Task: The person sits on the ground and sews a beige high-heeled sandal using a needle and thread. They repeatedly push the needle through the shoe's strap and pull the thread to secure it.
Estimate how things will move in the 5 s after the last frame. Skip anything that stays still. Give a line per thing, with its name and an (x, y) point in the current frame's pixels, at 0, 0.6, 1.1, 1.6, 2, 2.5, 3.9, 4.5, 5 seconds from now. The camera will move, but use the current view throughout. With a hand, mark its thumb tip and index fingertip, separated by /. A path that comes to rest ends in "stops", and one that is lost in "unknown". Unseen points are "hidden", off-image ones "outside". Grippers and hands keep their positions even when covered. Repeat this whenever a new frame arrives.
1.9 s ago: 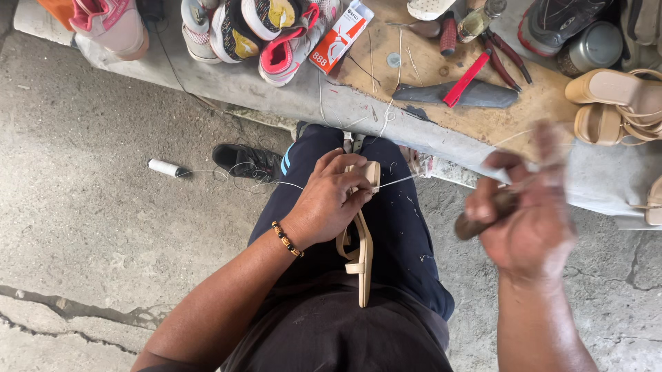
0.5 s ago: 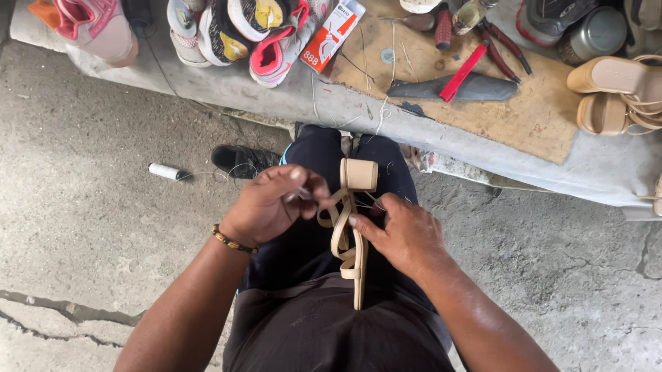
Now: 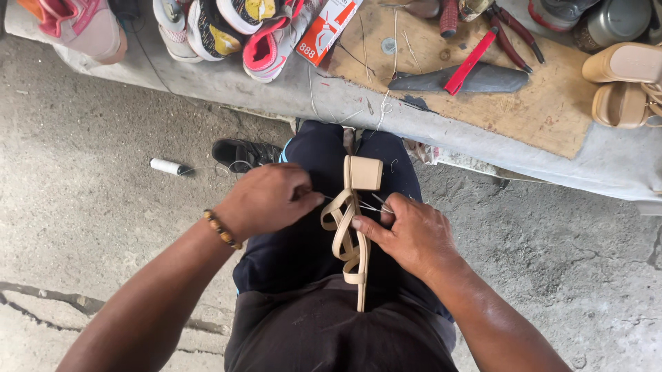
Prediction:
beige high-heeled sandal: (356, 227) (355, 225) (366, 220) (370, 221) (380, 229) (376, 227) (384, 223) (380, 215) (380, 214)
wooden-handled stitching awl: (383, 204) (378, 202) (417, 189) (441, 209) (418, 232) (415, 233) (408, 219) (397, 216) (394, 216)
white sewing thread: (329, 198) (306, 189) (326, 185) (306, 173) (321, 170) stops
left hand: (319, 199)/(304, 195) (273, 173)/(251, 187) (301, 178)/(278, 161) (359, 218)/(356, 207) (379, 230)/(371, 206) (375, 226)/(371, 212) (389, 230)/(377, 209) (385, 231)/(367, 208) (385, 230)/(364, 208)
right hand: (355, 219)/(387, 224) (354, 220)/(384, 225) (396, 195)/(393, 189) (439, 194)/(432, 180) (423, 248)/(410, 218) (415, 238)/(399, 215) (436, 230)/(404, 213) (428, 233)/(397, 212) (426, 236)/(394, 211)

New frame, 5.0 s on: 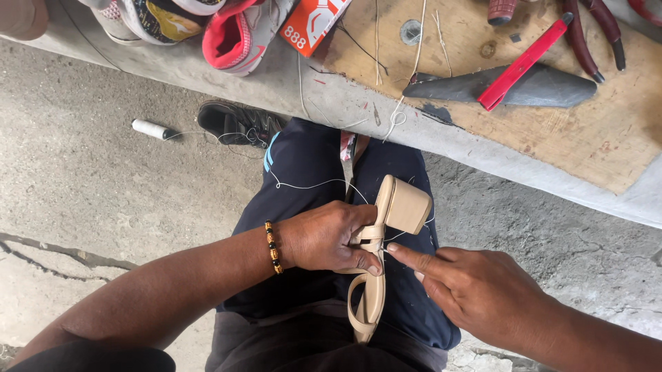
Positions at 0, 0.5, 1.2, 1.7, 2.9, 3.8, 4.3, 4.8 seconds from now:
beige high-heeled sandal: (375, 251) (385, 255) (390, 256) (387, 275) (388, 272) (387, 269) (385, 268) (376, 263)
wooden-handled stitching awl: (391, 253) (430, 271) (418, 265) (421, 263) (416, 251) (417, 252) (419, 258) (434, 255)
white sewing thread: (319, 184) (319, 184) (319, 184) (276, 169) (291, 183) (295, 177) (295, 176) (293, 181)
left hand: (379, 272)/(358, 241) (385, 277)/(366, 241) (392, 281)/(382, 245) (339, 210)/(344, 194) (357, 254)/(373, 254) (365, 251)/(380, 245) (363, 249)/(376, 248) (373, 236)/(371, 237)
right hand: (425, 282)/(393, 248) (446, 293)/(416, 256) (434, 288)/(407, 259) (434, 272)/(412, 252) (408, 261)/(418, 274) (405, 256)/(416, 270) (393, 262)/(432, 277) (404, 278)/(425, 264)

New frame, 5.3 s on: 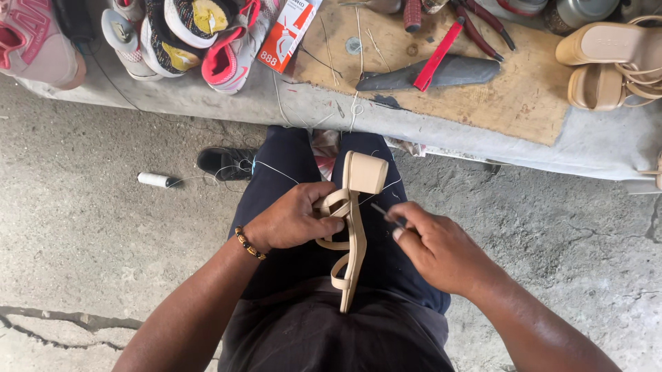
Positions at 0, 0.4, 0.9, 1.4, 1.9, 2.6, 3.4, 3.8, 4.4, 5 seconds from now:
beige high-heeled sandal: (353, 225) (352, 223) (360, 225) (363, 224) (369, 227) (371, 224) (367, 226) (362, 223) (342, 225) (335, 222)
wooden-handled stitching awl: (393, 219) (391, 226) (380, 213) (385, 208) (393, 210) (393, 208) (399, 209) (403, 232) (369, 211) (358, 198)
white sewing thread: (279, 173) (279, 173) (279, 173) (279, 173) (331, 186) (274, 162) (280, 169) (279, 166) (285, 188) (274, 187)
left hand: (342, 226)/(339, 219) (346, 229)/(345, 210) (364, 229)/(355, 200) (361, 210)/(354, 185) (304, 180)/(310, 173) (347, 200)/(357, 197) (347, 216)/(358, 213) (356, 202)/(364, 155) (253, 171)/(263, 155) (222, 164)/(227, 152)
right hand: (396, 232)/(383, 216) (395, 231)/(372, 210) (407, 220)/(381, 209) (399, 210)/(377, 203) (406, 215)/(383, 204) (383, 212)/(399, 222) (377, 211)/(416, 229) (396, 215)/(388, 233) (342, 232)/(355, 231) (370, 205)/(360, 198)

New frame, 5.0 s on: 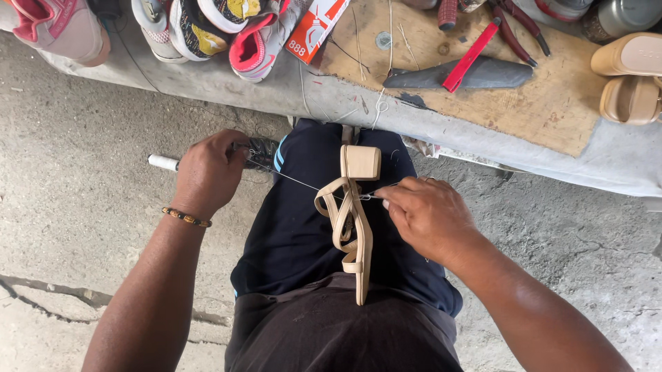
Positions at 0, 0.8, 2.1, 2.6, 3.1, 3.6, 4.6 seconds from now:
beige high-heeled sandal: (353, 219) (353, 219) (358, 232) (357, 221) (360, 222) (359, 221) (355, 218)
wooden-handled stitching awl: (378, 196) (381, 207) (554, 291) (383, 206) (398, 194) (398, 197) (414, 171)
white sewing thread: (292, 179) (322, 192) (405, 210) (390, 174) (388, 180) (389, 186) (371, 200)
left hand: (241, 152)/(246, 140) (313, 170)/(325, 155) (382, 195)/(382, 199) (353, 185)/(352, 182) (368, 194)/(367, 188) (364, 184)/(363, 182) (347, 177)/(358, 164)
right hand: (390, 204)/(380, 197) (388, 210)/(375, 202) (614, 300)/(622, 207) (387, 213)/(381, 201) (395, 197)/(387, 184) (402, 202)/(394, 193) (399, 185)/(391, 185)

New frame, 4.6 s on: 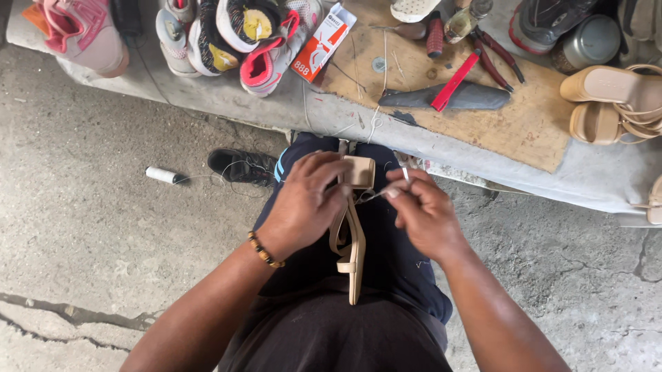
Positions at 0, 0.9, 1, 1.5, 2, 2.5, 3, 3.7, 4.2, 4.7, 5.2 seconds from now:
beige high-heeled sandal: (352, 225) (353, 230) (351, 230) (349, 231) (347, 230) (352, 227) (374, 229) (373, 229) (369, 230) (363, 231) (362, 231)
wooden-handled stitching awl: (407, 181) (383, 206) (383, 205) (380, 207) (376, 206) (436, 194) (430, 201) (421, 199) (425, 226) (402, 248) (397, 245)
white sewing thread: (370, 196) (366, 215) (364, 214) (298, 199) (292, 200) (380, 205) (312, 168) stops
left hand: (346, 184)/(356, 173) (326, 199)/(321, 204) (313, 206)/(308, 205) (271, 180)/(255, 191) (256, 181)/(240, 191) (352, 221)/(337, 205) (366, 227)/(349, 226) (365, 241)/(357, 226) (378, 240)/(369, 228) (362, 241)/(362, 222) (366, 242)/(359, 225)
right hand: (393, 193)/(386, 194) (354, 231)/(381, 228) (354, 229)/(381, 227) (354, 229)/(384, 232) (352, 229)/(381, 231) (411, 198)/(413, 188) (404, 192)/(406, 163) (406, 189)/(404, 173) (434, 202)/(425, 191) (402, 262)/(389, 233) (406, 254)/(385, 233)

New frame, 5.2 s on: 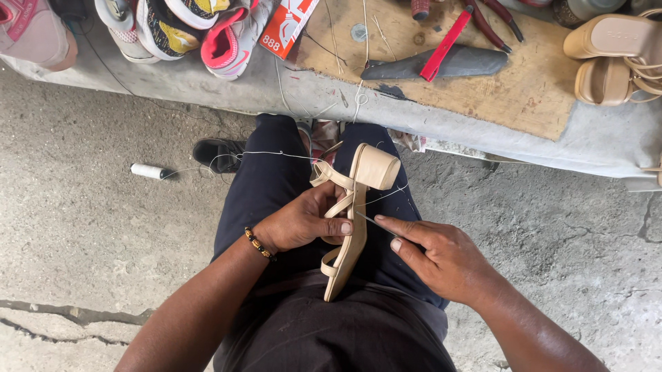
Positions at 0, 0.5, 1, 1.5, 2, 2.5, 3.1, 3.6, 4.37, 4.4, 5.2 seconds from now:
beige high-heeled sandal: (353, 215) (363, 219) (368, 217) (365, 208) (371, 209) (363, 209) (367, 209) (390, 226) (380, 230) (379, 228) (374, 226)
wooden-handled stitching awl: (388, 229) (390, 224) (387, 225) (383, 220) (396, 225) (383, 220) (387, 222) (419, 218) (403, 212) (401, 211) (395, 211)
white sewing thread: (281, 154) (281, 154) (281, 154) (281, 154) (281, 154) (281, 154) (281, 154) (281, 154) (281, 154) (281, 154) (300, 154)
left hand: (355, 228)/(347, 210) (365, 233)/(353, 215) (370, 240)/(356, 219) (370, 235)/(353, 215) (377, 230)/(381, 213) (374, 231)/(368, 211) (377, 234)/(372, 217) (363, 207)/(356, 218) (347, 232)/(350, 226) (346, 227)/(350, 219) (360, 228)/(370, 222)
right hand: (398, 238)/(375, 217) (419, 239)/(392, 219) (420, 242)/(389, 222) (417, 241)/(382, 215) (424, 244)/(394, 219) (416, 240)/(383, 215) (404, 238)/(378, 218) (433, 228)/(406, 217) (404, 217)/(400, 227) (400, 217)/(400, 230) (380, 216)/(411, 234)

